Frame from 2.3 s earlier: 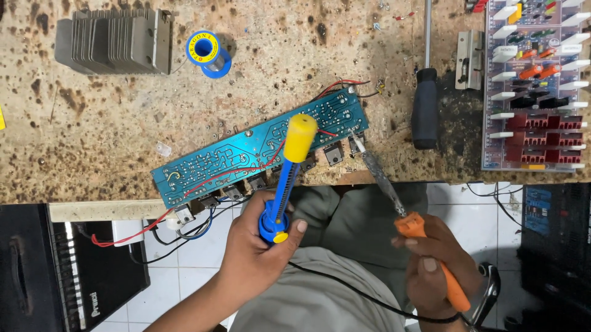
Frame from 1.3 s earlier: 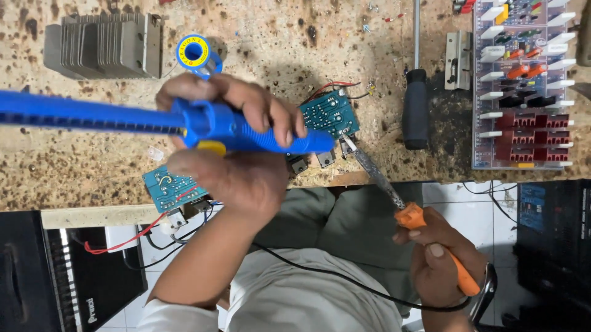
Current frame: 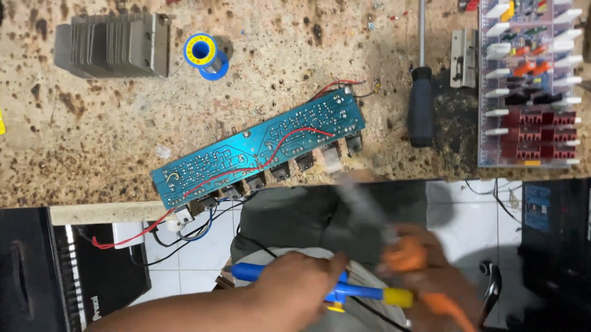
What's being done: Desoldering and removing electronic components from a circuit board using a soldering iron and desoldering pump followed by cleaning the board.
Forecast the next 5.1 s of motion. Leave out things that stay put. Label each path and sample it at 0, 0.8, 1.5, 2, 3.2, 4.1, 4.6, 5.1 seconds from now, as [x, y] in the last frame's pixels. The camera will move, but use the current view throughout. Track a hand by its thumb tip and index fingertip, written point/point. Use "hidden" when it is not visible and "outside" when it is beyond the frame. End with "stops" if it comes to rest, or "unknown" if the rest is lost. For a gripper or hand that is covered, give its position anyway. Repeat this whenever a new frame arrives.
blue and yellow desoldering pump: [325, 287] [198, 203] [218, 121] [195, 146] [170, 152] [230, 126] [167, 205] [324, 294]
orange-handled soldering iron: [404, 254] [415, 219] [418, 216] [425, 202] [408, 223] [413, 218] [436, 251] [427, 256]
left hand: [322, 297]/[335, 271] [196, 260]/[217, 179] [215, 156]/[231, 100] [158, 188]/[214, 120] [142, 189]/[181, 126] [236, 153]/[243, 105] [218, 238]/[201, 178] [308, 288]/[319, 267]
right hand: [440, 303]/[406, 282] [440, 248]/[421, 231] [440, 241]/[417, 234] [410, 239]/[419, 225] [429, 252]/[406, 248] [430, 243]/[412, 246] [457, 289]/[438, 279] [449, 298]/[440, 292]

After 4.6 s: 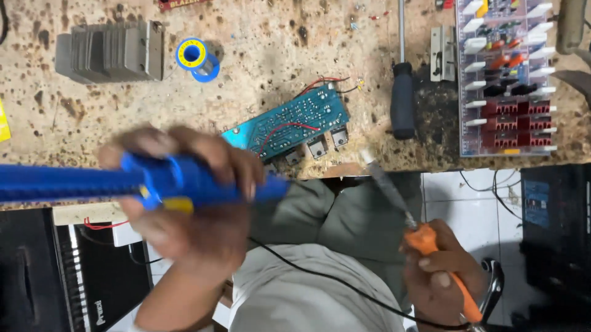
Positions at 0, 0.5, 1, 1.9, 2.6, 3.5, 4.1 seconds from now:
blue and yellow desoldering pump: [148, 183] [317, 285] [318, 268] [288, 222] [156, 117] [241, 80] [324, 272]
orange-handled soldering iron: [420, 238] [410, 242] [377, 222] [402, 208] [401, 205] [398, 203] [505, 222]
left hand: [193, 210]/[181, 161] [301, 280]/[311, 260] [337, 273]/[340, 252] [288, 247]/[296, 207] [127, 166]/[164, 89] [254, 104]/[261, 61] [319, 289]/[335, 237]
right hand: [440, 273]/[423, 265] [431, 280]/[422, 275] [399, 269]/[381, 238] [427, 233]/[405, 225] [425, 228]/[401, 226] [420, 228]/[393, 226] [499, 253]/[467, 227]

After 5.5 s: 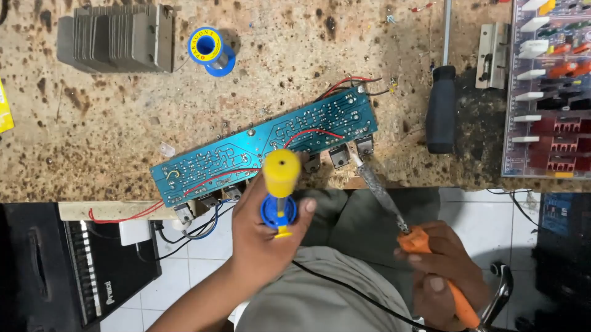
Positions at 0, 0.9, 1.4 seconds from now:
blue and yellow desoldering pump: [279, 205] [287, 189] [176, 183]
orange-handled soldering iron: [414, 241] [403, 233] [397, 236]
left hand: [310, 200]/[297, 164] [314, 186]/[296, 154] [170, 237]/[202, 151]
right hand: [437, 275]/[413, 256] [426, 264]/[398, 253] [415, 268]/[389, 255]

